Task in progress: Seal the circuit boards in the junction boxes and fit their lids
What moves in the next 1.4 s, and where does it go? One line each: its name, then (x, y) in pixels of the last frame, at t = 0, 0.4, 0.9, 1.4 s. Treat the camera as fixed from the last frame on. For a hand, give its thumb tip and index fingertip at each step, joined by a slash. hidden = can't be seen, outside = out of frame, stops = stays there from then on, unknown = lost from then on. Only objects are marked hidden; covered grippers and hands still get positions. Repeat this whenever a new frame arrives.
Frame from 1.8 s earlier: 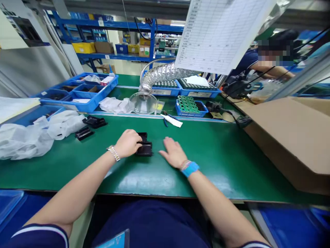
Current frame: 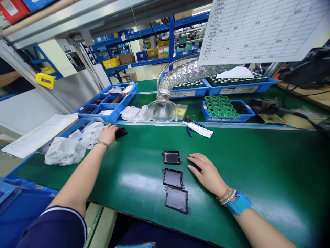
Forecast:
black plastic junction box: (115, 132) (121, 139) (122, 142) (122, 125)
black plastic junction box: (122, 132) (122, 132) (122, 132) (123, 118)
left hand: (118, 134)/(123, 131) (121, 142)/(122, 141) (121, 138)/(122, 136) (125, 123)/(126, 120)

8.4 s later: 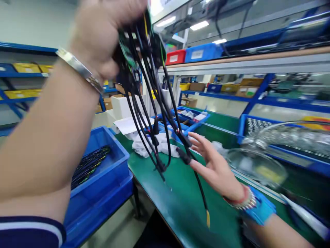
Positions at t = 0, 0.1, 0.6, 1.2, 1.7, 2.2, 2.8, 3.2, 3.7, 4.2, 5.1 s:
bunch of cabled circuit boards: (142, 59) (166, 82) (217, 128) (217, 126) (224, 121) (217, 137) (201, 153) (204, 157) (199, 144) (202, 149) (210, 135)
left hand: (133, 21)/(158, 33) (176, 55)/(179, 59) (201, 125)/(193, 120) (218, 135)/(226, 113) (220, 132)/(221, 110) (212, 134)/(217, 123) (208, 118)/(202, 133) (209, 121)/(207, 122) (204, 128)/(198, 142) (205, 129)/(201, 137) unknown
right hand: (187, 161)/(188, 137) (197, 170)/(194, 136) (252, 135)/(247, 124) (237, 136)/(227, 123) (257, 130)/(243, 134) (220, 141)/(224, 138) (196, 150)/(195, 147) (197, 149)/(196, 147) (198, 146)/(199, 143) (198, 146)/(198, 144) (223, 127)/(228, 132)

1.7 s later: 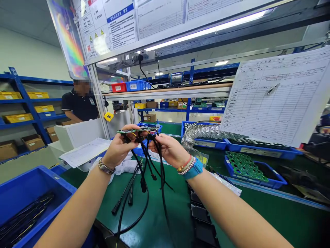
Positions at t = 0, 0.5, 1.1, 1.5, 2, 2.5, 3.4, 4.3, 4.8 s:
bunch of cabled circuit boards: (140, 136) (144, 147) (139, 163) (142, 165) (142, 155) (145, 159) (151, 145) (130, 150) hidden
left hand: (138, 144)/(137, 129) (132, 147)/(141, 137) (135, 135)/(136, 147) (136, 137)/(139, 137) (139, 142)/(138, 154) (142, 142)/(141, 149) unknown
right hand: (155, 138)/(155, 141) (149, 149)/(151, 146) (137, 162)/(136, 159) (140, 160)/(139, 159) (144, 157)/(143, 154) (145, 157)/(144, 155) (157, 137)/(160, 141) (130, 162)/(133, 157) unknown

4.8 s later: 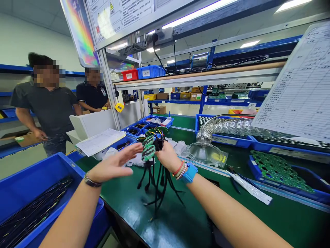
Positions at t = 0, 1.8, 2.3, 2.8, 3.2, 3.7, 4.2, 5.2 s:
bunch of cabled circuit boards: hidden (149, 151) (146, 149) (143, 137) (139, 127) (174, 119) (233, 214) hidden
left hand: (136, 160)/(141, 145) (145, 144)/(144, 150) (142, 147)/(140, 146) (143, 156)/(126, 133) (142, 146)/(146, 144) (146, 130)/(145, 120) (162, 179)/(164, 184) (201, 223)/(197, 227)

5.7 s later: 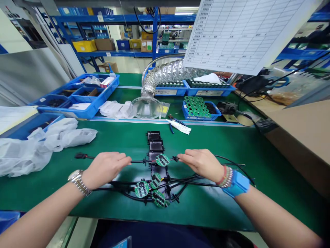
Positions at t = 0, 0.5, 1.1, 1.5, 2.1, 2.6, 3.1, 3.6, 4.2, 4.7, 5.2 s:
round green circuit board with cables: (162, 161) (154, 136) stops
round green circuit board with cables: (142, 189) (142, 189) (142, 189) (143, 189) (156, 166) (156, 145) stops
round green circuit board with cables: (156, 180) (156, 180) (156, 180) (156, 180) (156, 180) (156, 180) (156, 180) (138, 179) (158, 158) stops
round green circuit board with cables: (159, 198) (159, 198) (159, 198) (159, 198) (159, 198) (159, 198) (159, 198) (159, 198) (159, 198) (160, 200) (161, 187)
left hand: (129, 164)/(127, 165) (133, 137)/(132, 138) (135, 138)/(135, 137) (133, 174)/(136, 174) (129, 166)/(129, 166) (138, 146)/(136, 147) (132, 160)/(135, 157) (113, 179)/(118, 177) (140, 158)/(139, 159) (139, 193)/(141, 196) (139, 189)/(140, 188)
right hand: (181, 159)/(179, 159) (166, 135)/(165, 135) (209, 139)/(205, 137) (173, 182)/(171, 180) (178, 164)/(175, 163) (173, 147)/(170, 144) (187, 164)/(181, 159) (170, 179)/(167, 183) (178, 156)/(177, 158) (174, 191)/(169, 189) (181, 185)/(176, 186)

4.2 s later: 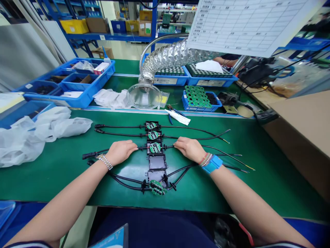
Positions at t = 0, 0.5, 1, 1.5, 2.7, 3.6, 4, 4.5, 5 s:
round green circuit board with cables: (157, 187) (157, 187) (158, 176) (158, 163) stops
round green circuit board with cables: hidden hidden (160, 191) (160, 191) (155, 179) stops
left hand: (137, 148)/(136, 149) (136, 182)/(138, 184) (136, 177)/(137, 177) (133, 164)/(133, 164) (128, 178)/(132, 174) (139, 163)/(139, 163) (138, 160)/(138, 161) stops
right hand: (176, 146)/(175, 147) (171, 179)/(166, 177) (178, 173)/(173, 174) (177, 159)/(173, 160) (175, 179)/(173, 177) (175, 159)/(175, 162) (177, 160)/(176, 160) (215, 159)/(211, 159) (203, 142)/(199, 138)

